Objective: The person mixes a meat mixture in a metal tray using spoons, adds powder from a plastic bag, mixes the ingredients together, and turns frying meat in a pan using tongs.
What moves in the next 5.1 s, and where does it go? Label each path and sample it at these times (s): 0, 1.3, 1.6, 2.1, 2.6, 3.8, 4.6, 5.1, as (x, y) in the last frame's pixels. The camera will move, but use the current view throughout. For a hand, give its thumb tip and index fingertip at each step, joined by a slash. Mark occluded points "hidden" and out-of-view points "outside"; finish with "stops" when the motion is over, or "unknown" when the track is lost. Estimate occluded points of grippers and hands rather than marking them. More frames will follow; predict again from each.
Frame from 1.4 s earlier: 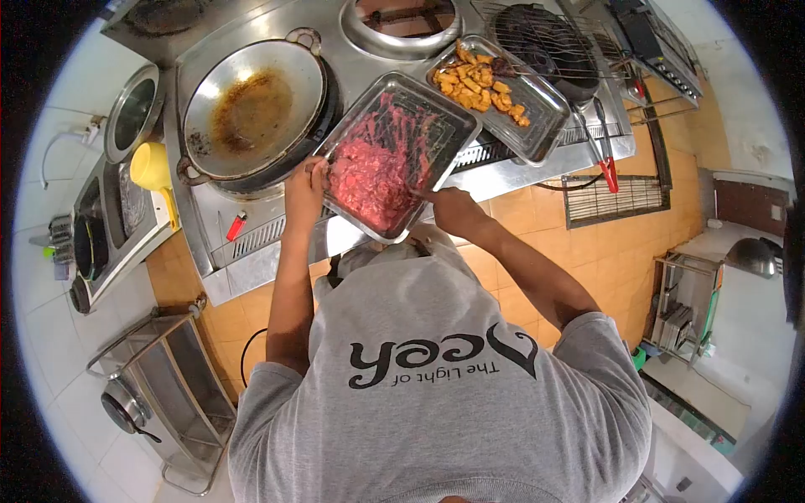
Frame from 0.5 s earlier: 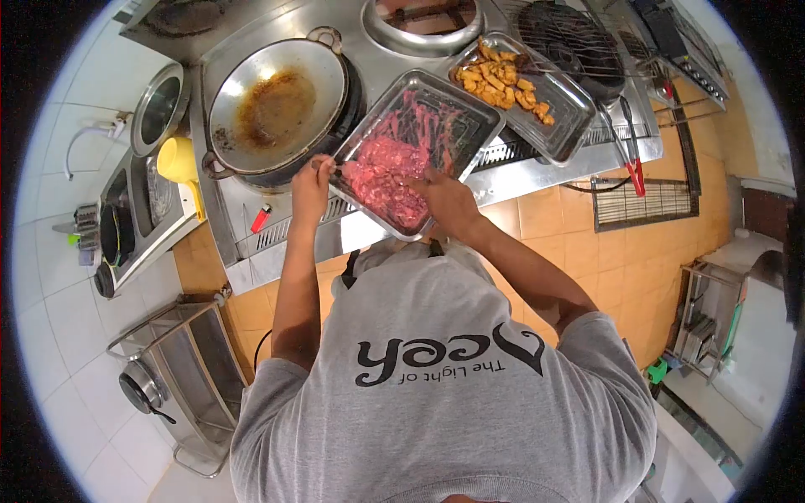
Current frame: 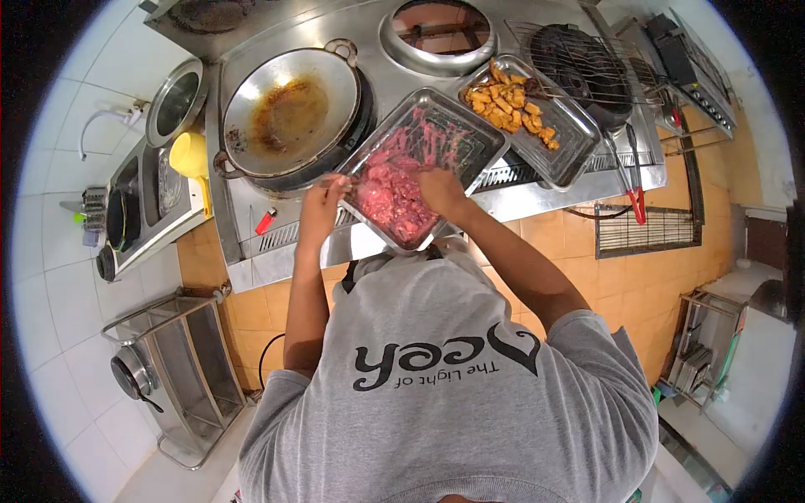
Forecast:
metal spoon: (413, 169) (433, 202) (433, 170) (402, 162) (426, 131) (383, 180) (429, 184) (453, 172)
metal spoon: (353, 184) (364, 160) (373, 172) (367, 200) (320, 184) (322, 181) (363, 175) (368, 172)
left hand: (339, 179)/(347, 179) (348, 155)/(353, 156) (365, 170)/(371, 170) (348, 204)/(356, 202) (298, 193)/(304, 189) (305, 183)/(309, 181) (346, 173)/(349, 172) (352, 173)/(356, 172)
right hand: (422, 183)/(417, 181) (461, 210)/(443, 199) (462, 189)/(439, 174) (419, 170)/(402, 157) (440, 151)/(422, 137) (410, 184)/(389, 180) (476, 183)/(454, 181) (490, 169)/(465, 167)

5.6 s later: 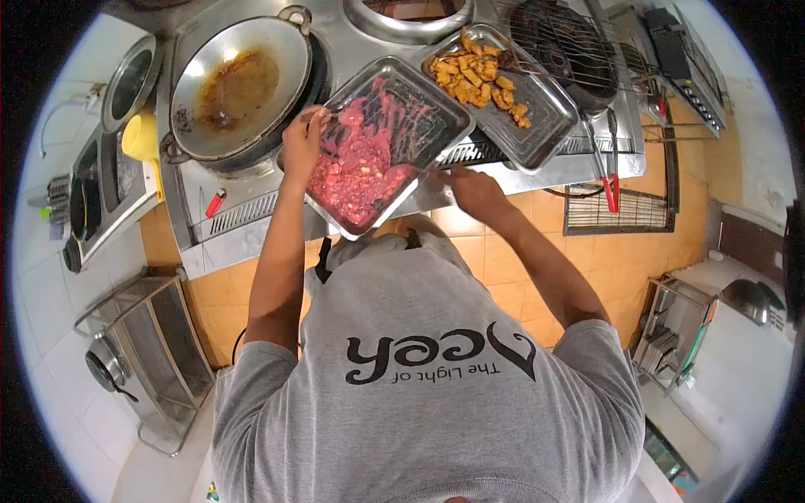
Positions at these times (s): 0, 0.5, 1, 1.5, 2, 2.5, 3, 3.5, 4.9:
metal spoon: (421, 172) (434, 131) (409, 95) (403, 172) (373, 207) (371, 177) (371, 200) (387, 145) (383, 193)
metal spoon: (336, 116) (372, 104) (343, 161) (297, 172) (302, 175) (303, 177) (309, 178) (283, 157) (316, 193)
left hand: (319, 112)/(325, 109) (352, 102)/(358, 102) (331, 160)/(337, 160) (285, 177)/(286, 173) (286, 177)/(292, 174) (289, 170)/(296, 169) (283, 165)/(292, 165) (269, 153)/(275, 149) (304, 188)/(310, 187)
right hand: (460, 184)/(435, 170) (469, 157)/(452, 137) (430, 109)/(410, 97) (429, 173)/(422, 170) (394, 208)/(376, 202) (406, 212)/(379, 194) (411, 214)/(385, 201) (404, 154)/(390, 140) (420, 198)/(399, 193)

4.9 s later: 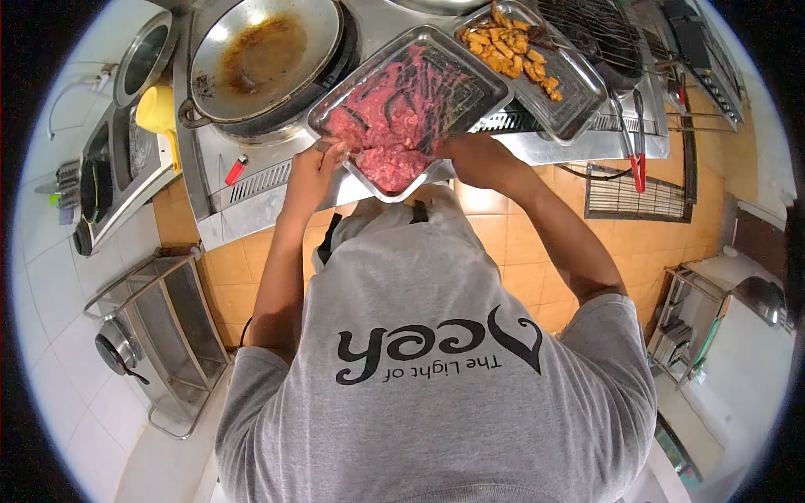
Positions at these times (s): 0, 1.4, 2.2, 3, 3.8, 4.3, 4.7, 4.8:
metal spoon: (421, 153) (407, 118) (359, 114) (424, 66) (388, 104) (441, 135) (407, 159) (408, 145)
metal spoon: (351, 151) (317, 124) (308, 123) (302, 123) (307, 126) (323, 126) stops
left hand: (338, 145)/(344, 145) (299, 118)/(311, 119) (285, 119)/(294, 120) (284, 121)/(287, 122) (293, 124)/(294, 124) (312, 120)/(314, 120) (311, 126)/(314, 125) (311, 128)/(312, 127)
right hand: (460, 159)/(437, 154) (457, 145)/(425, 127) (403, 129)/(370, 112) (443, 81)/(426, 67) (419, 112)/(397, 104) (494, 120)/(465, 120) (447, 140)/(423, 142) (447, 138)/(425, 137)

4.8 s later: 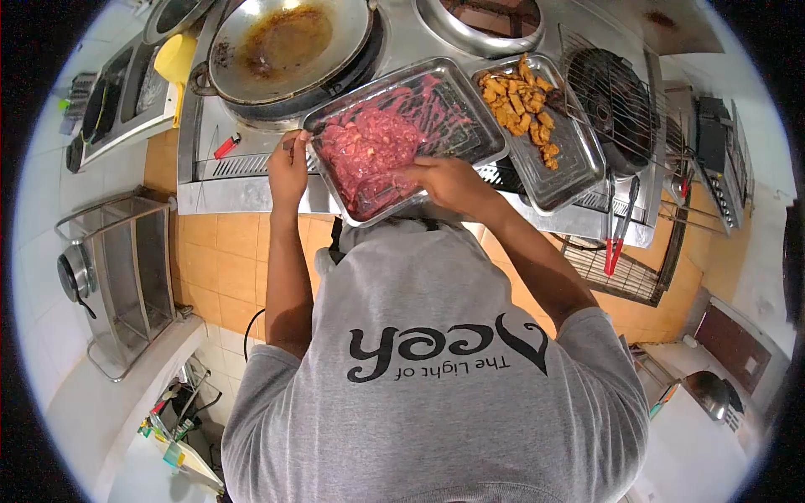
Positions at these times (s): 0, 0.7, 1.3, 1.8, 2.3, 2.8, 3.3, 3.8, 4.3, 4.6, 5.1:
metal spoon: (389, 176) (444, 160) stops
left hand: (302, 136)/(304, 133) (299, 186)/(288, 168) (336, 202)/(342, 205) unknown
right hand: (424, 184)/(404, 176) (445, 178)/(468, 148) (422, 280)/(416, 273) (441, 295)/(437, 292) (443, 291)/(439, 288) stops

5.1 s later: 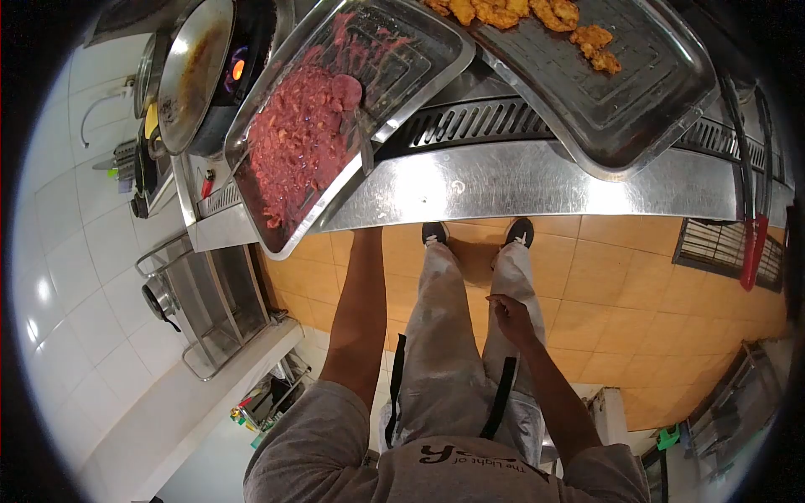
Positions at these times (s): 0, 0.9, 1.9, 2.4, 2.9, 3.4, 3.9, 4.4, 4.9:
metal tray of pink meat mixture: (335, 111) (335, 111) (271, 198) (244, 204) stops
metal spoon: (360, 117) (360, 117) (360, 117) (360, 117) (293, 232) (284, 177) (332, 134) (319, 234) (269, 259)
metal spoon: (239, 170) (239, 170) (239, 170) (239, 170) (195, 192) (180, 197) (165, 205) (176, 205) (195, 205)
right hand: (496, 305)/(491, 298) (405, 101)/(460, 96) (285, 276)/(308, 253) (238, 289)/(255, 290) (227, 286)/(229, 268) (223, 223)/(217, 206) (234, 205)/(233, 180) (251, 292)/(244, 266) (220, 314)/(215, 288)

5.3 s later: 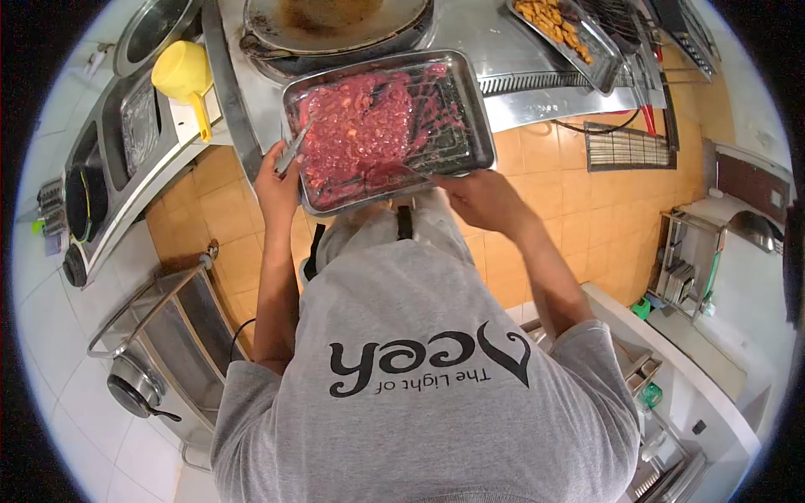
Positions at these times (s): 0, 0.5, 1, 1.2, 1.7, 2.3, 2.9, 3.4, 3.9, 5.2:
metal spoon: (414, 175) (438, 92) (356, 112) (362, 114) (343, 118) (360, 115) (443, 92) (395, 104) (387, 31) (418, 101)
metal spoon: (294, 146) (289, 147) (283, 124) (282, 125) (275, 132) (272, 128) (279, 132) (285, 131) (285, 136) (281, 131)
left hand: (298, 155)/(285, 143) (289, 156)/(283, 148) (276, 123)/(277, 117) (273, 120)/(274, 117) (260, 126)/(263, 126) (257, 119)/(260, 122) (270, 124)/(270, 121) (272, 125)/(274, 123) (270, 136)/(272, 131) (259, 139)/(267, 133)
right hand: (449, 194)/(431, 176) (456, 113)/(452, 97) (392, 112)/(370, 97) (399, 106)/(386, 95) (383, 106)/(376, 101) (405, 106)/(392, 100) (481, 99)/(473, 79) (429, 105)/(417, 85) (434, 39)/(415, 19) (440, 119)/(434, 99)

